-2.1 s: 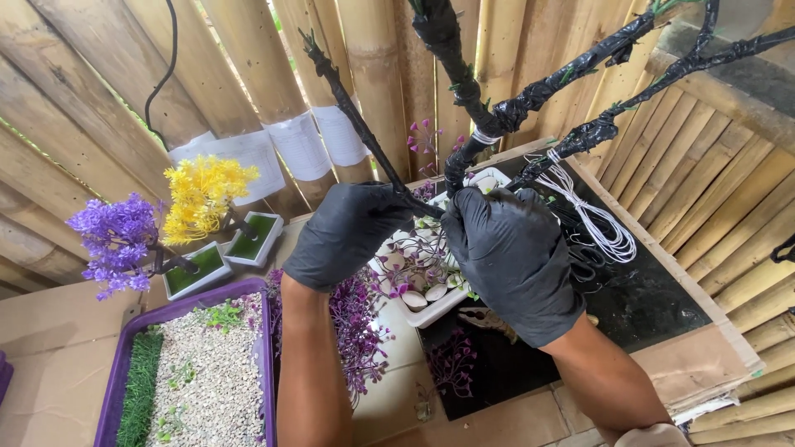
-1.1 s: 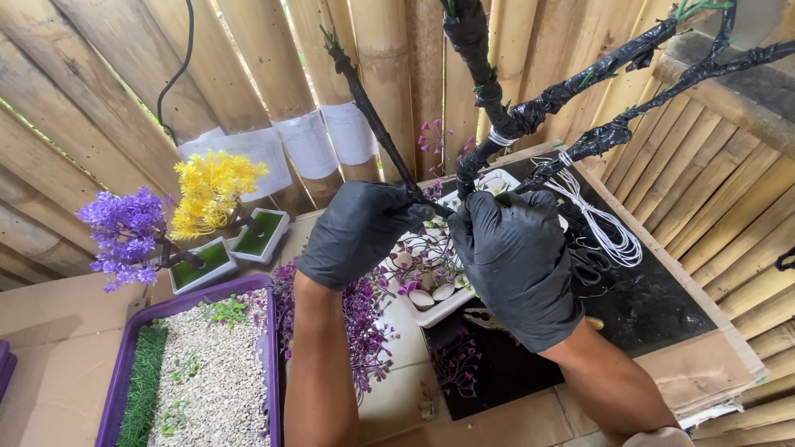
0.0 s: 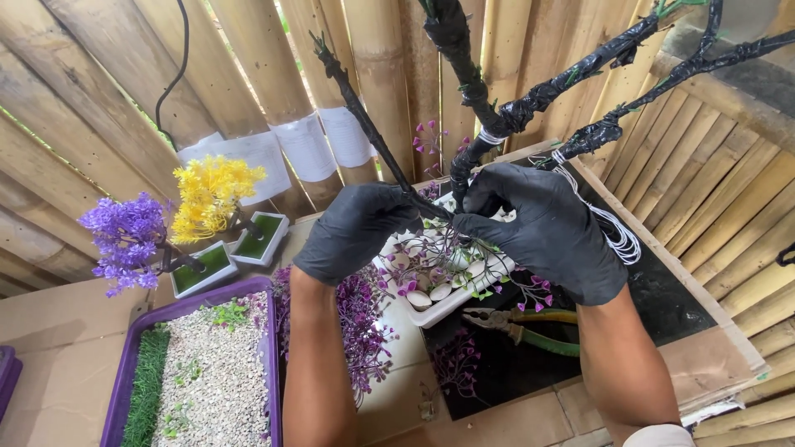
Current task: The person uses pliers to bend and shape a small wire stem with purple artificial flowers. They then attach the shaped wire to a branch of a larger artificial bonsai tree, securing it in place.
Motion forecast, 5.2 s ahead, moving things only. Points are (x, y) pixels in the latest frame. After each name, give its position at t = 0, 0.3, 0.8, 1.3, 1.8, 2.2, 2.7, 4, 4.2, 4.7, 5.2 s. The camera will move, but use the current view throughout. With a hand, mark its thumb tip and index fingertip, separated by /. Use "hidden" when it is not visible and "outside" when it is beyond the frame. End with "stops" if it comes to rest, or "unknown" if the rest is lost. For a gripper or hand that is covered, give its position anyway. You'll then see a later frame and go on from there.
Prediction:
left hand: (424, 212)/(431, 204) (427, 209)/(432, 202) (422, 212)/(430, 203) (428, 210)/(435, 204) (430, 215)/(431, 212) (424, 213)/(428, 212) (420, 217)/(424, 216) (426, 216)/(427, 202) (428, 215)/(431, 202) (433, 228)/(430, 209) (441, 231)/(435, 212)
right hand: (448, 217)/(460, 204) (443, 212)/(463, 183) (436, 214)/(440, 195) (435, 217)/(434, 193) (444, 219)/(446, 201) (440, 214)/(444, 190) (442, 213)/(443, 186) (445, 211)/(442, 183) (441, 213)/(444, 184) stops

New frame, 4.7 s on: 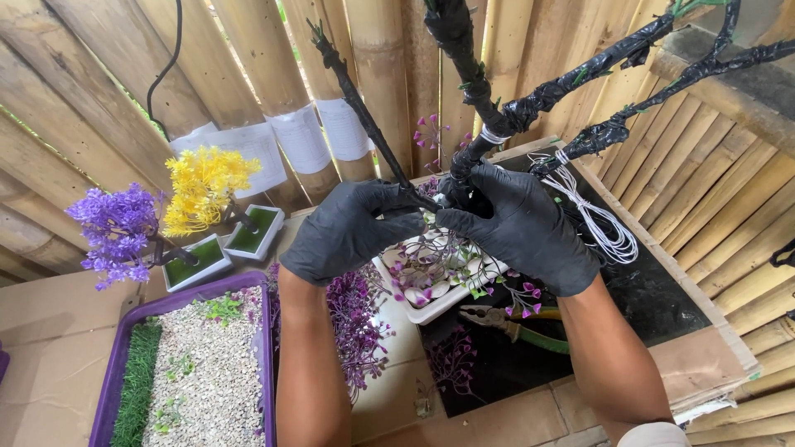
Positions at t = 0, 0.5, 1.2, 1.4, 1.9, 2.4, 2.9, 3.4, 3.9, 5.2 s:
left hand: (431, 225)/(428, 206) (439, 229)/(433, 209) (440, 228)/(437, 208) (437, 229)/(435, 207) (436, 226)/(434, 207) (434, 225)/(431, 208) (441, 226)/(436, 209) (442, 223)/(435, 207) (434, 221)/(430, 210) (418, 211)/(423, 208)
right hand: (438, 211)/(444, 185) (439, 210)/(445, 185) (439, 206)/(445, 183) (439, 207)/(444, 185) (442, 203)/(446, 185) (442, 201)/(447, 191) (440, 204)/(444, 188) (445, 204)/(447, 188) (440, 210)/(447, 189) (440, 204)/(441, 164)

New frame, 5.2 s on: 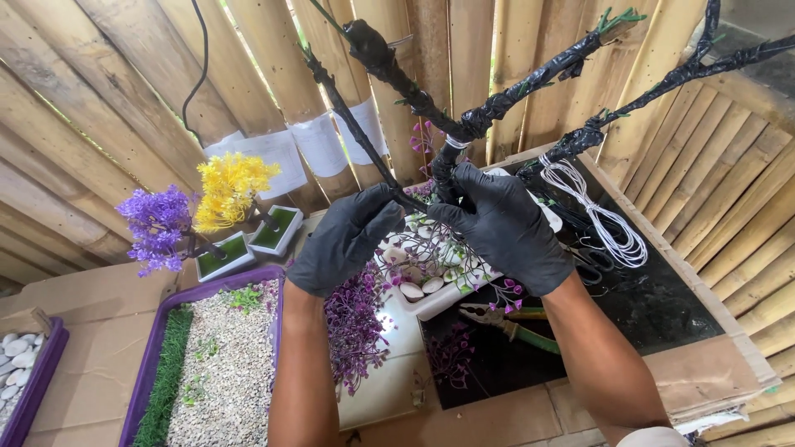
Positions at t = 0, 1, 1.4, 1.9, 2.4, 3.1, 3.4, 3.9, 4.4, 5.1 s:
left hand: (406, 211)/(412, 208) (402, 210)/(410, 206) (407, 218)/(414, 210) (421, 214)/(420, 200) (423, 213)/(427, 202) (433, 211)/(426, 193) (432, 210)/(422, 192) (431, 207)/(421, 196) (430, 220)/(426, 200) (425, 216)/(420, 206)
right hand: (425, 204)/(426, 168) (432, 205)/(432, 183) (427, 207)/(431, 189) (433, 208)/(437, 192) (437, 202)/(439, 193) (431, 205)/(431, 187) (429, 205)/(430, 187) (431, 206)/(432, 182) (430, 204)/(430, 178) (430, 203)/(433, 185)

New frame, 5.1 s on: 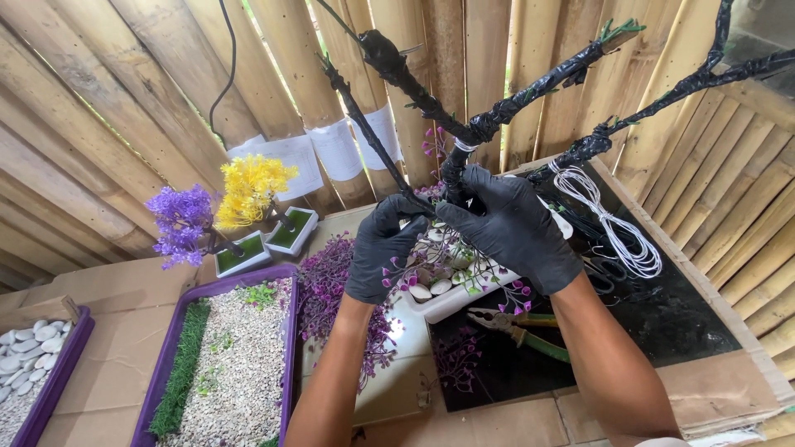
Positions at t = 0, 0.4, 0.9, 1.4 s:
right hand: (440, 204)/(443, 187) (440, 201)/(441, 182) (430, 199)/(440, 196) (431, 203)/(445, 204)

